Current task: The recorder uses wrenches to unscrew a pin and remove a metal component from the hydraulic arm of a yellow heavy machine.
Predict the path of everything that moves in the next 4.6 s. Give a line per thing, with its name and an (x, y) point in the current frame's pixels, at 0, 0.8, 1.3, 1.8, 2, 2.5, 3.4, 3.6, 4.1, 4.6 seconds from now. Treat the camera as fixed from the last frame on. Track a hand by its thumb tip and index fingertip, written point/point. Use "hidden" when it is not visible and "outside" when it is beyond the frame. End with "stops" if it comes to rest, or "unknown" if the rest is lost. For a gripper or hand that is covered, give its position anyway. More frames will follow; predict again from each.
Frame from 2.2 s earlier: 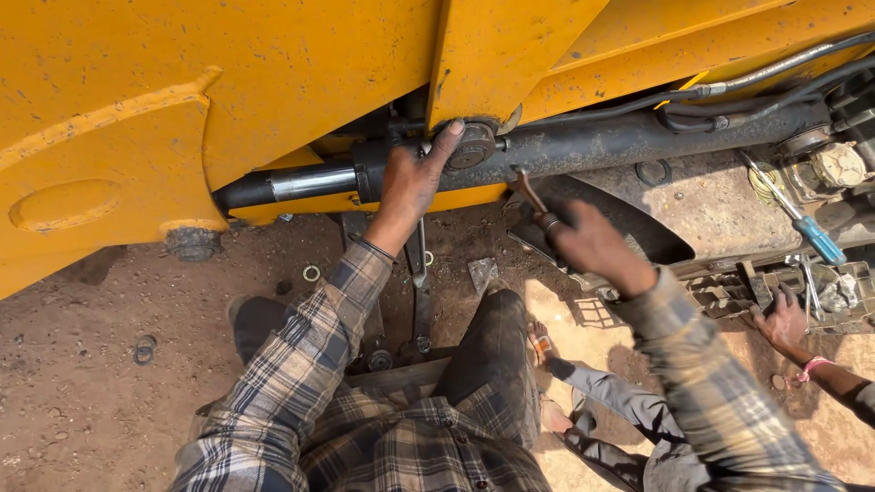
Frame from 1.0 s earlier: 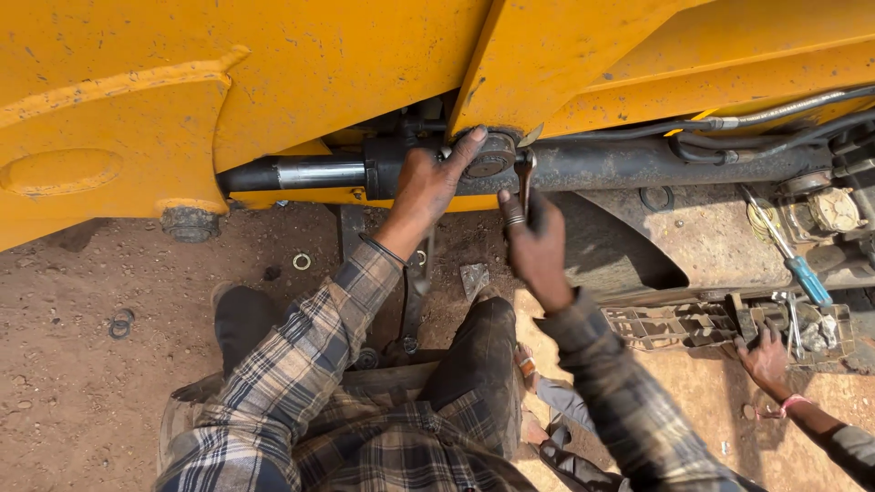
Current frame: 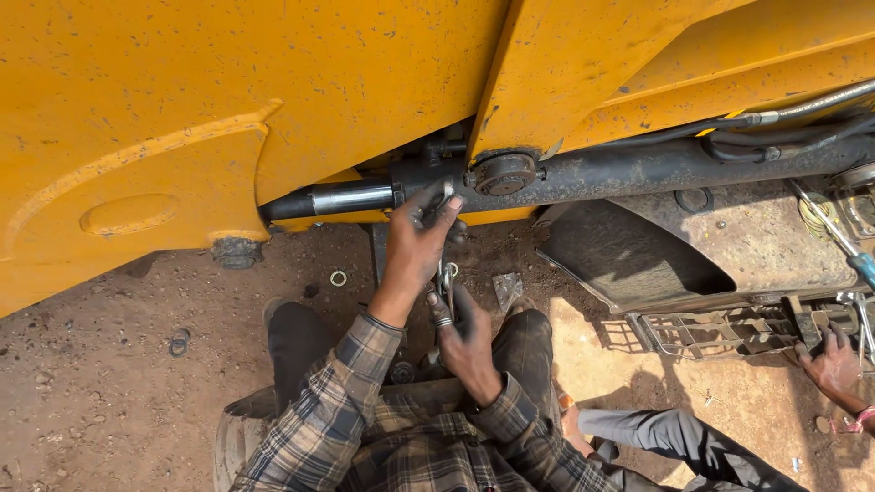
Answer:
rusty open-end wrench: (450, 298) (512, 286) (547, 279) (563, 253) (598, 240) (636, 181) (611, 177) (608, 192) (591, 202) (539, 181)
silver offset ring wrench: (442, 267) (463, 266) (475, 256) (473, 251) (479, 253) (475, 251) (477, 252) (477, 252) (468, 247) (468, 248)
left hand: (458, 202)/(454, 182) (512, 190)/(481, 184) (540, 156)/(479, 179) (533, 146)/(520, 166) (532, 152)/(515, 182) (530, 157)/(514, 155) (530, 156)/(514, 154) (527, 153)/(518, 161) (519, 152)/(504, 156) (517, 153)/(503, 176)
right hand: (433, 300)/(433, 296) (449, 281)/(444, 270) (542, 266)/(529, 259) (559, 260)/(552, 240) (606, 260)/(595, 226) (654, 184)/(639, 173) (617, 180)/(596, 170) (612, 210)/(602, 185) (582, 213)/(582, 216) (528, 177)/(527, 173)

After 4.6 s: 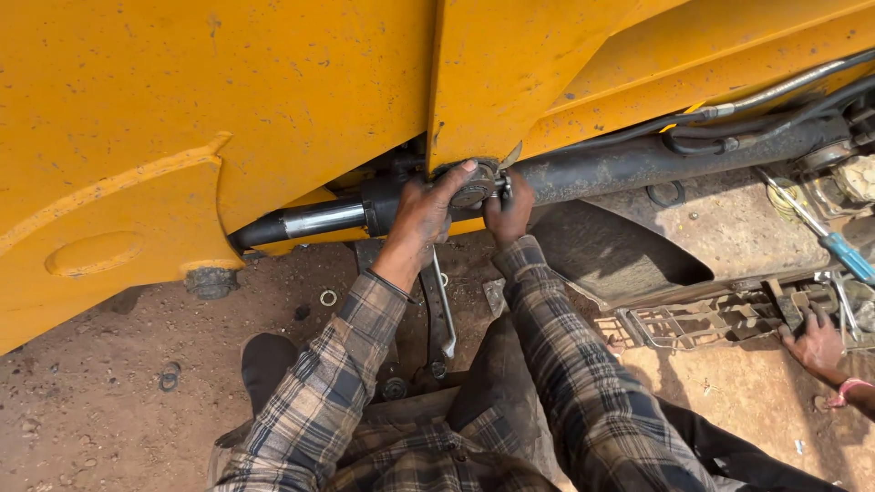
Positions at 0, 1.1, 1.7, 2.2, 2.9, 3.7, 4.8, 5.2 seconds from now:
rusty open-end wrench: (506, 189) (554, 192) (521, 218) (516, 234) (558, 195) (546, 201) (525, 215) (519, 219)
left hand: (471, 168)/(464, 189) (475, 166)/(471, 163) (469, 168)/(473, 177) (467, 167)/(467, 186) (471, 160)/(471, 156) (471, 159)/(472, 162) (465, 156)/(464, 161) (468, 150)/(470, 158)
right hand: (495, 186)/(493, 182) (540, 196)/(549, 196) (500, 230)/(508, 229) (501, 231)/(503, 223) (546, 202)/(560, 211) (547, 211)/(557, 210) (460, 166)/(472, 148) (503, 225)/(500, 209)

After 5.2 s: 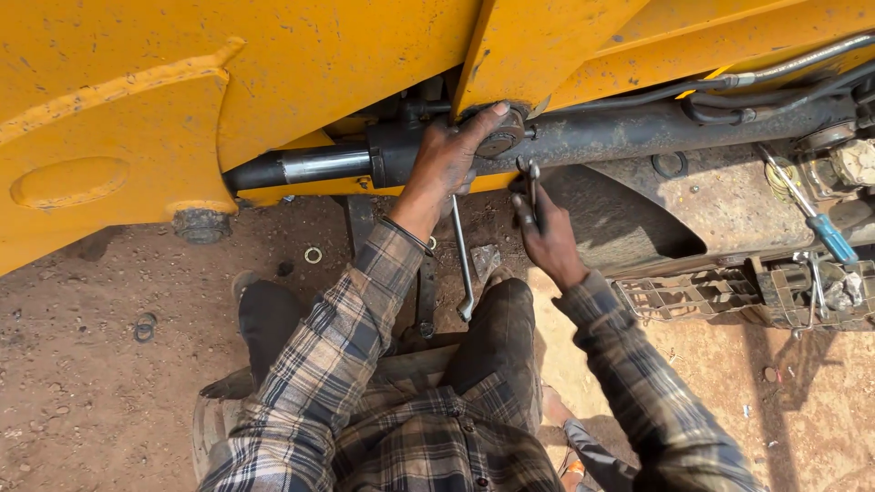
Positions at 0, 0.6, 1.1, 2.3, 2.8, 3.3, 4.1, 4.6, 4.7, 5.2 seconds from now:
rusty open-end wrench: (533, 194) (620, 142) (603, 147) (542, 148) (647, 145) (614, 126) (607, 128) (553, 170) (546, 165) (558, 183)
long steel bolt: (529, 131) (529, 131) (533, 131) (538, 133) (537, 132) (538, 128) (535, 129) (540, 131) (541, 129) (547, 133)
left hand: (503, 112)/(498, 123) (502, 120)/(492, 111) (505, 119)/(491, 118) (508, 117)/(502, 130) (505, 120)/(483, 119) (507, 120)/(492, 121) (505, 121)/(476, 118) (509, 117)/(492, 125) (510, 119)/(498, 128) (508, 120)/(471, 132)
right hand: (517, 199)/(514, 183) (652, 139)/(651, 92) (614, 141)/(605, 116) (522, 158)/(530, 163) (658, 132)/(651, 106) (598, 115)/(584, 83) (585, 127)/(575, 95) (551, 173)/(554, 177) (537, 171)/(542, 168) (541, 179)/(546, 175)

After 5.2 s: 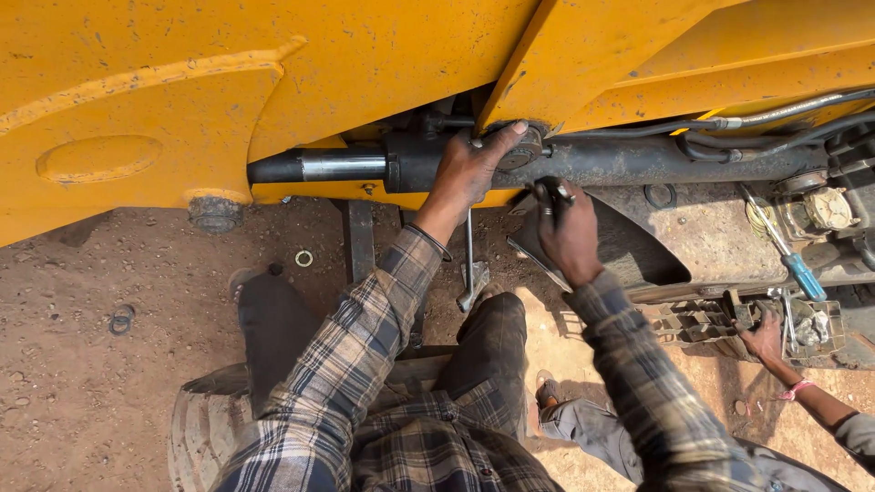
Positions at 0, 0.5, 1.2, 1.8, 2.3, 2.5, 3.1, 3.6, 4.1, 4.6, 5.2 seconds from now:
rusty open-end wrench: (556, 200) (642, 170) (616, 178) (632, 189) (623, 185) (618, 184) (545, 177) (580, 163) (578, 163) (584, 167) (574, 171)
silver offset ring wrench: (469, 221) (468, 222) (466, 223) (460, 219) (464, 218) (461, 219) (467, 213) (438, 229) (458, 159) (463, 157) (452, 208)
left hand: (519, 135)/(479, 145) (529, 138)/(504, 136) (530, 140)/(515, 139) (528, 141)/(503, 139) (531, 140)/(513, 136) (531, 137)/(509, 137) (527, 130)/(510, 148) (475, 127)/(475, 154) (493, 143)/(483, 154) (497, 131)/(482, 148) (492, 136)/(479, 148)
right hand: (541, 194)/(545, 191) (648, 156)/(642, 145) (608, 172)/(612, 163) (628, 173)/(627, 175) (619, 174)/(615, 158) (607, 173)/(607, 163) (525, 168)/(524, 162) (576, 130)/(566, 149) (568, 140)/(559, 153) (575, 141)/(561, 149) (564, 142)/(557, 151)

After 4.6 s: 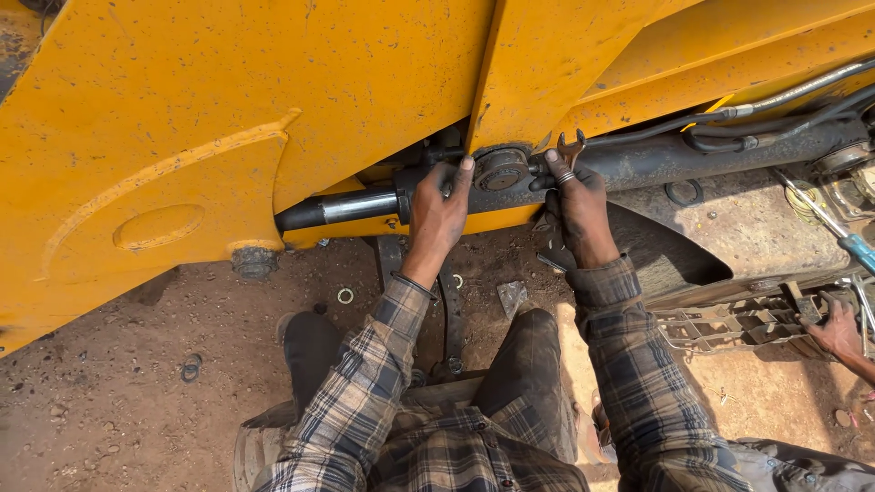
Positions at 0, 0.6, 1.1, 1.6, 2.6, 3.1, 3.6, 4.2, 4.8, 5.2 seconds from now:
rusty open-end wrench: (565, 180) (557, 185) (576, 184) (605, 248) (559, 277) (553, 284) (545, 284) (545, 269) (535, 278) (548, 285)
silver offset ring wrench: (447, 191) (445, 240) (443, 278) (442, 309) (416, 300) (413, 308) (415, 301) (421, 286) (421, 288) (400, 281)
long steel bolt: (536, 168) (533, 172) (538, 172) (544, 243) (489, 279) (484, 283) (483, 281) (487, 266) (485, 284) (416, 263)
small hex nut: (468, 169) (465, 174) (471, 214) (476, 255) (452, 283) (449, 289) (448, 283) (452, 264) (457, 268) hidden
left hand: (471, 164)/(465, 179) (467, 169)/(462, 179) (459, 185)/(465, 210) (471, 259)/(473, 252) (459, 296)/(455, 277) (451, 298)/(447, 282) (453, 297)/(451, 278) (459, 275)/(457, 254) (457, 275)/(454, 260) (434, 267)/(429, 252)
right hand: (550, 158)/(540, 167) (541, 160)/(537, 169) (557, 170)/(554, 161) (581, 229)/(583, 220) (529, 276)/(535, 275) (520, 286)/(524, 269) (524, 277)/(532, 285) (530, 248)/(519, 272) (521, 262)/(511, 275) (537, 271)/(528, 278)

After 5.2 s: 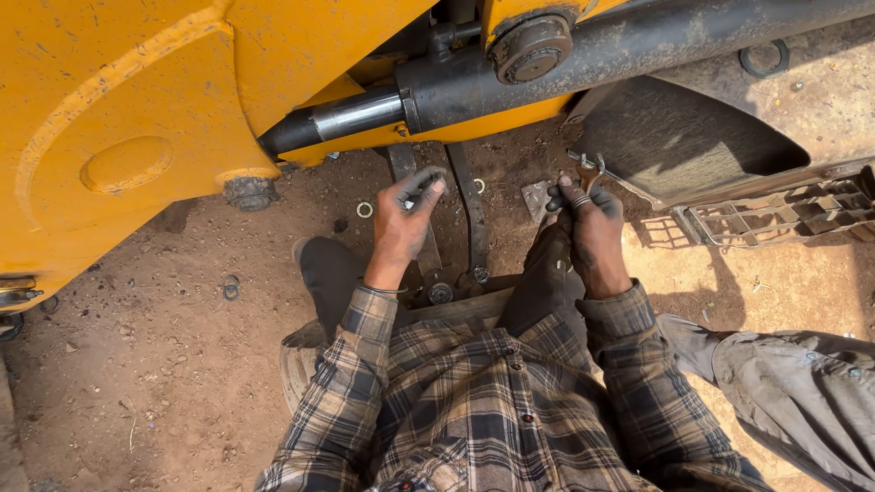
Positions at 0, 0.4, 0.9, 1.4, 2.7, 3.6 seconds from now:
rusty open-end wrench: (580, 200) (574, 223) (577, 222) (575, 225) (556, 115) (577, 175)
silver offset ring wrench: (410, 206) (419, 212) (429, 212) (411, 205) (471, 180) (458, 190)
thick steel collar ring: (532, 48) (532, 48) (532, 48) (532, 48) (546, 18) (533, 169)
left hand: (446, 188)/(441, 172) (462, 202)/(446, 202) (470, 205)/(459, 194) (448, 190)/(439, 187) (514, 18)/(494, 73) (517, 208)/(504, 135)
right hand: (567, 184)/(556, 193) (560, 206)/(552, 220) (562, 203)/(552, 216) (561, 204)/(551, 217) outside/(548, 21) (531, 213)/(550, 131)

